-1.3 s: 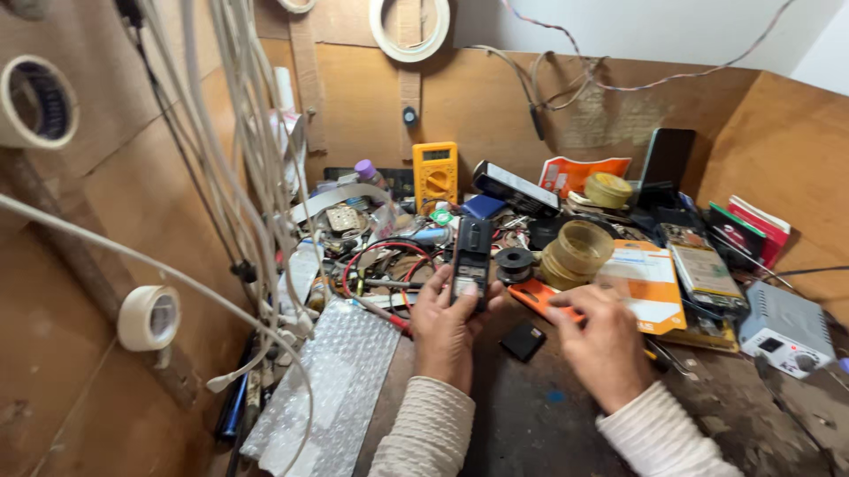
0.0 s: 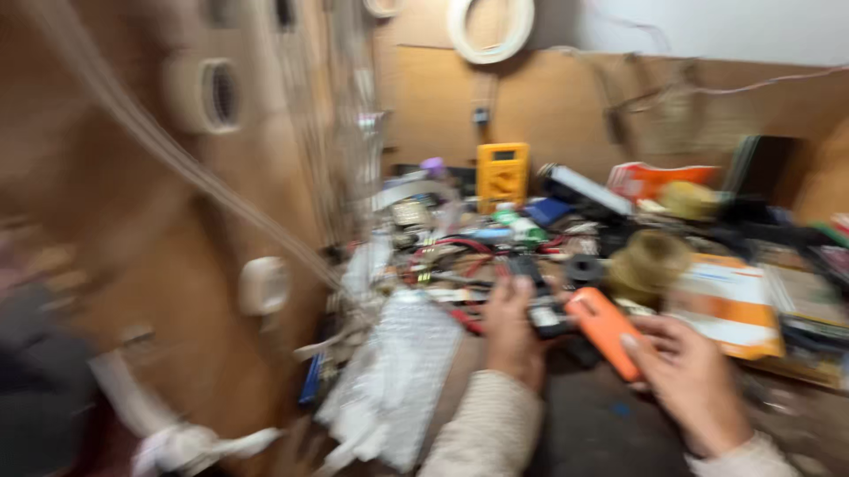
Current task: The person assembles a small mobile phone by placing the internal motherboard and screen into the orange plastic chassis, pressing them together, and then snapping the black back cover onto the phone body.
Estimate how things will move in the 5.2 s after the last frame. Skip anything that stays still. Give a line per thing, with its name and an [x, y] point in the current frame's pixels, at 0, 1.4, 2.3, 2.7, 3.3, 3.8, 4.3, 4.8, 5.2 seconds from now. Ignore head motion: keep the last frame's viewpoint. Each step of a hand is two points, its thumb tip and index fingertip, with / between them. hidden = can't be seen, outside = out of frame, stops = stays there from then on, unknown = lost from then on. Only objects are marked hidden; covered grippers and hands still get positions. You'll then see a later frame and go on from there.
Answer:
small keypad phone body: [537, 297] [557, 302] hidden hidden hidden hidden hidden hidden [545, 300]
orange phone back cover: [606, 331] [606, 299] [567, 302] [560, 302] [562, 301] [552, 312] [550, 314] [568, 301] [514, 277]
left hand: [523, 277]/[529, 272] [542, 290]/[542, 256] [547, 292]/[545, 261] [566, 296]/[545, 262] [554, 293]/[556, 278] [549, 278]/[550, 272] [543, 277]/[540, 270] [596, 313]/[557, 273] [529, 281]/[542, 274]
right hand: [625, 340]/[631, 327] [644, 313]/[604, 303] [561, 339]/[579, 295] [561, 345]/[571, 304] [579, 331]/[593, 317] [568, 345]/[587, 324] [559, 355]/[570, 349] [578, 344]/[594, 337] [605, 324]/[598, 324]

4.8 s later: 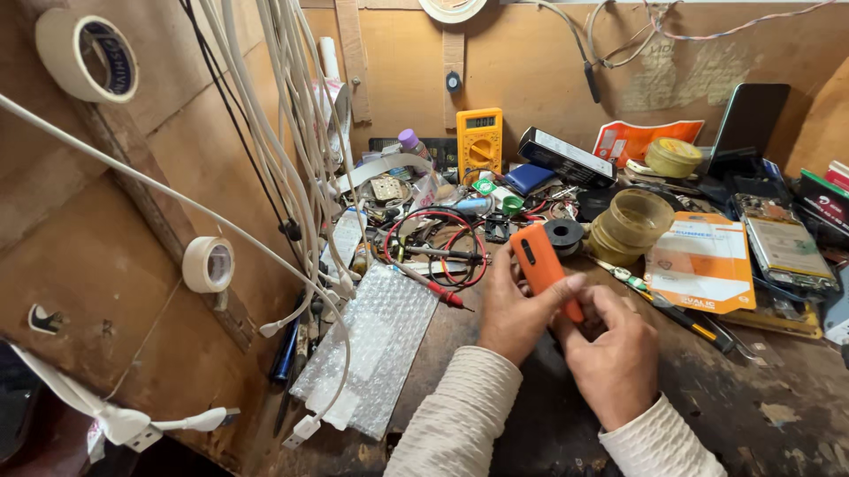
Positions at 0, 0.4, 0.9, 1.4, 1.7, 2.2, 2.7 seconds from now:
small keypad phone body: hidden [522, 271] [518, 268] [522, 269] [540, 285] [536, 291] [540, 298]
orange phone back cover: [544, 270] [490, 249] hidden hidden hidden hidden hidden
black phone battery: hidden [564, 312] [586, 299] [594, 293] [597, 304] [595, 305] [586, 309]
left hand: [571, 280]/[533, 242] [505, 251]/[519, 244] [518, 257]/[503, 242] [547, 281]/[496, 239] [557, 302]/[522, 262] [563, 316]/[520, 275] [559, 330]/[528, 280]
right hand: [554, 314]/[571, 306] [578, 291]/[573, 292] [569, 303]/[586, 283] [574, 281]/[583, 279] [575, 291]/[584, 294] [569, 294]/[581, 299] [560, 299]/[566, 294]

